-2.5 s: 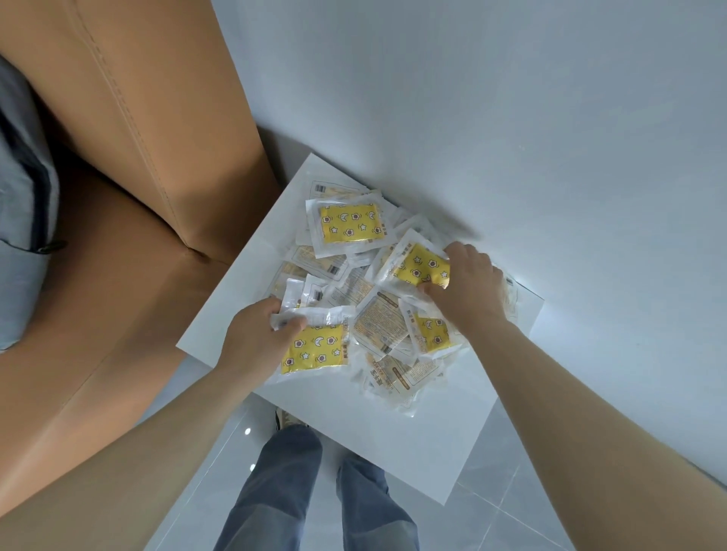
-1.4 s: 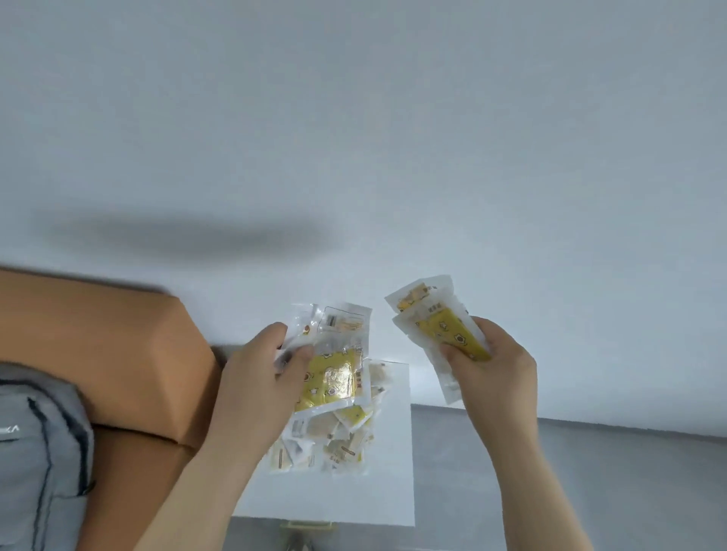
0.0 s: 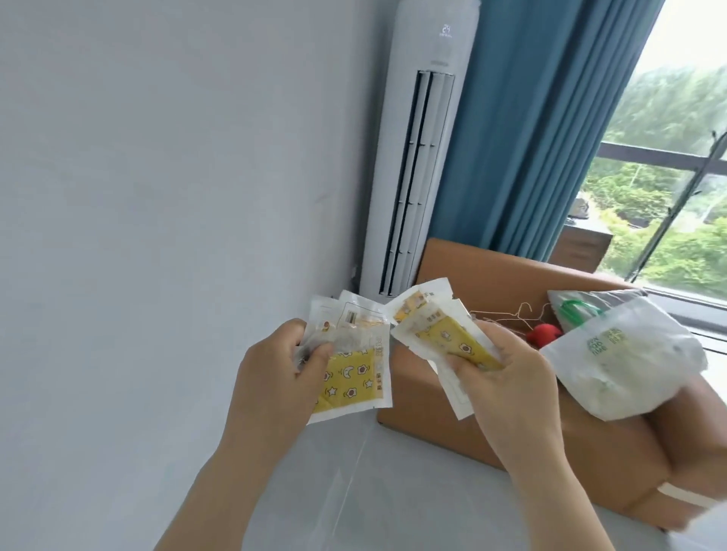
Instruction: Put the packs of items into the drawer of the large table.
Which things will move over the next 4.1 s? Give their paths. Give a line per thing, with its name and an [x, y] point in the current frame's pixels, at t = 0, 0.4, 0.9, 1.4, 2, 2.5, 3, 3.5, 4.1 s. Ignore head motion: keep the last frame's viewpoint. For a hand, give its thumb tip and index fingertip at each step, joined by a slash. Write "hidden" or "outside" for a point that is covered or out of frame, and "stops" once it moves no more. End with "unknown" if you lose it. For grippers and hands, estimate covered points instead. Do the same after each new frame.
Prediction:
bunch of yellow and white sachets: [348, 361] [478, 322] [603, 345] [645, 319] outside outside outside outside outside
bunch of yellow and white sachets: [443, 337] [561, 325] [699, 365] [718, 349] outside outside outside outside outside
left hand: [327, 337]/[322, 348] [469, 302]/[454, 313] [596, 325]/[580, 331] [638, 305]/[624, 306] outside outside outside outside outside
right hand: [446, 357]/[453, 326] [560, 341]/[570, 318] [704, 383]/[704, 365] [720, 361]/[722, 355] outside outside outside outside outside

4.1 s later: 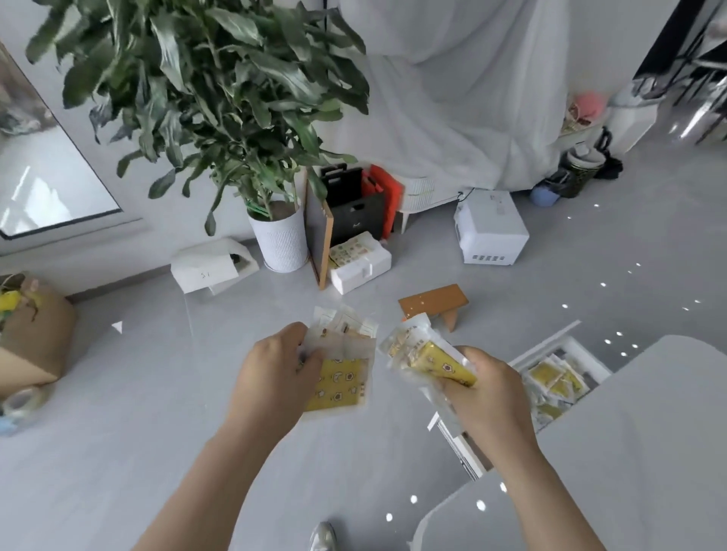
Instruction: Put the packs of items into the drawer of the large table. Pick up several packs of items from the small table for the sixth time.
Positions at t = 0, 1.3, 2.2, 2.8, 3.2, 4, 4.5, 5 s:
bunch of yellow and white sachets: [338, 366] [486, 189] [594, 244] [595, 308] [586, 339] [609, 331] [646, 284] hidden
bunch of yellow and white sachets: [431, 360] [521, 226] [602, 306] [583, 353] [555, 375] [569, 353] hidden hidden
left hand: [310, 345]/[290, 359] [487, 184]/[476, 178] [595, 245]/[589, 232] [594, 308]/[596, 298] [586, 338]/[586, 331] [595, 342]/[598, 348] [643, 314]/[649, 327] [623, 325]/[645, 352]
right hand: [431, 375]/[450, 383] [518, 241]/[518, 231] [594, 312]/[602, 310] [576, 355]/[581, 358] [548, 375]/[551, 377] [564, 357]/[576, 369] [618, 334]/[635, 350] [566, 338]/[590, 364]

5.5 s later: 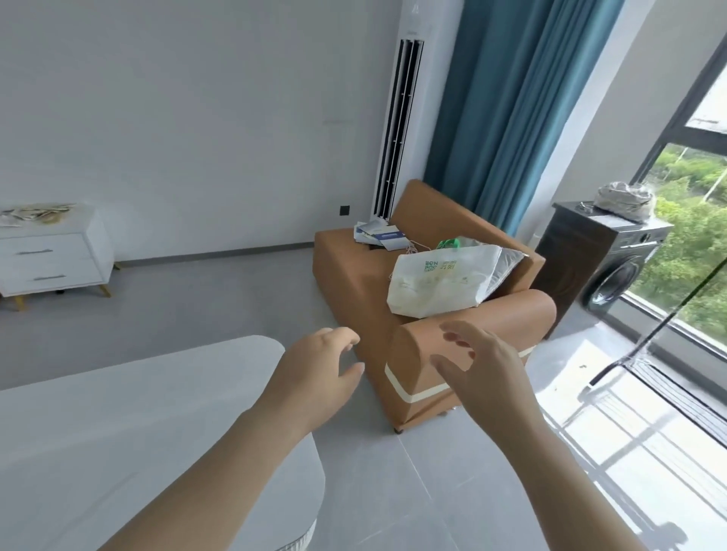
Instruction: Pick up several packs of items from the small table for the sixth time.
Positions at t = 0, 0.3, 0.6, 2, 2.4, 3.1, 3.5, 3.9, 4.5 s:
left hand: [363, 354]/[362, 332] [400, 280]/[399, 266] [419, 245]/[415, 234] [287, 163]/[282, 159] [256, 154]/[251, 151] [170, 137]/[164, 135] [135, 131]/[129, 129] [90, 134]/[83, 134] [23, 133]/[18, 134]
right hand: [434, 359]/[438, 328] [451, 292]/[454, 267] [458, 257]/[458, 237] [310, 162]/[306, 156] [274, 150]/[270, 146] [186, 136]/[183, 133] [151, 127]/[146, 124] [109, 130]/[104, 128] [51, 131]/[48, 131]

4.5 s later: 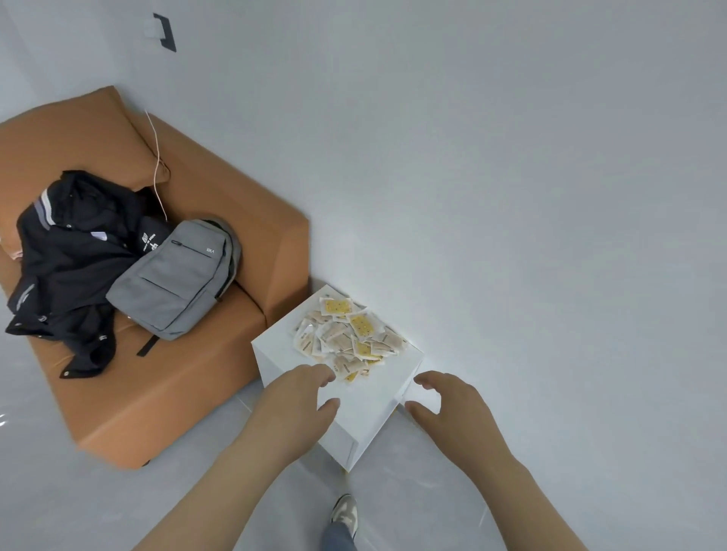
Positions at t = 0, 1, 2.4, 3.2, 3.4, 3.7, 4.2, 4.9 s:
bunch of sachets with printed backs: hidden [390, 346] [390, 346] [378, 354] stops
left hand: [338, 390]/[338, 367] [311, 276]/[311, 274] [338, 335]/[321, 325] [342, 327]/[326, 322] [345, 326]/[339, 327] [335, 321]/[333, 324] [332, 330]/[325, 329] [330, 327]/[319, 321]
right hand: [411, 398]/[413, 372] [365, 290]/[372, 285] [373, 336]/[393, 326] [359, 353]/[381, 334] [367, 351]/[377, 331] [356, 346]/[375, 334] [368, 343]/[376, 337] [372, 342]/[372, 336]

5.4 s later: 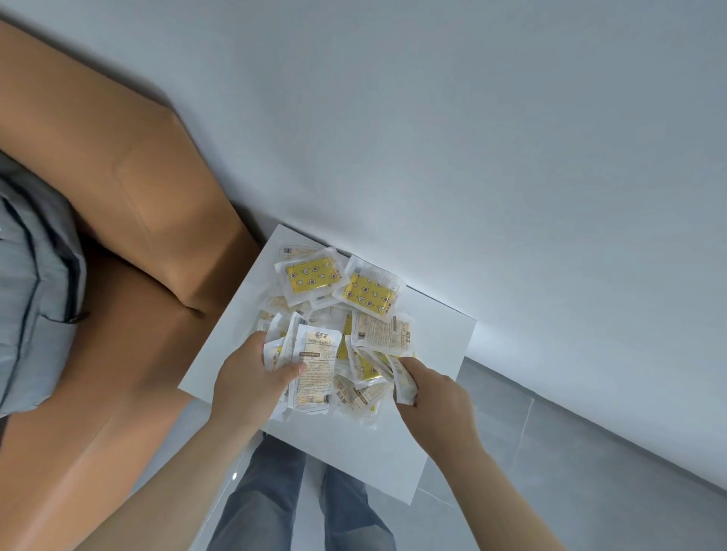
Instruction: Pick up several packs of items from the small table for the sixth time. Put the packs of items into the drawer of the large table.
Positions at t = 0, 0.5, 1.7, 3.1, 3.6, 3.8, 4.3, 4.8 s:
bunch of sachets with printed backs: [393, 374] [461, 350] hidden hidden hidden hidden hidden hidden
right hand: [397, 380]/[391, 363] [474, 383]/[461, 359] unknown

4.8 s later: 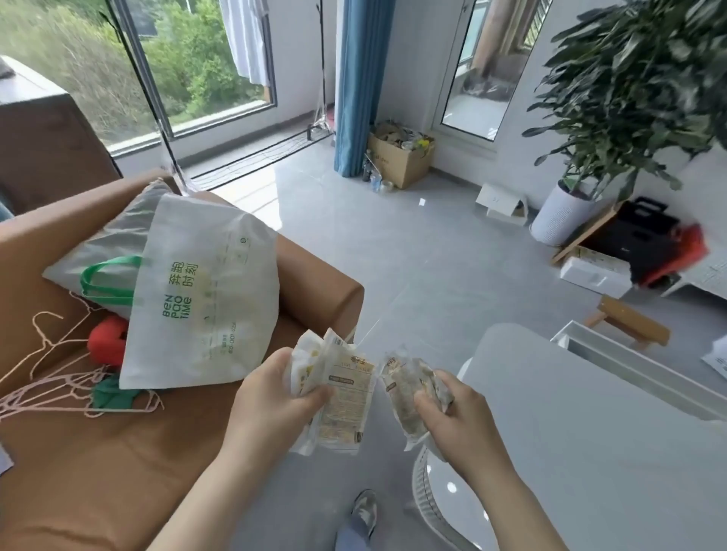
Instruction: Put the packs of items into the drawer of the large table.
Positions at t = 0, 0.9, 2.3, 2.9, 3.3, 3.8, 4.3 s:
bunch of sachets with printed backs: [337, 394] [428, 207] [569, 165] [617, 174] [662, 187] [708, 206] outside
bunch of sachets with printed backs: [411, 396] [469, 231] [587, 192] [623, 201] [672, 213] [693, 233] [701, 252]
left hand: [330, 392]/[317, 375] [427, 203]/[418, 193] [568, 162]/[567, 157] [617, 173]/[617, 167] [663, 186]/[668, 182] [713, 206]/[723, 208] outside
right hand: [419, 393]/[415, 396] [478, 234]/[478, 238] [594, 192]/[594, 197] [627, 204]/[624, 204] [672, 218]/[674, 212] [695, 233]/[692, 236] [697, 251]/[694, 248]

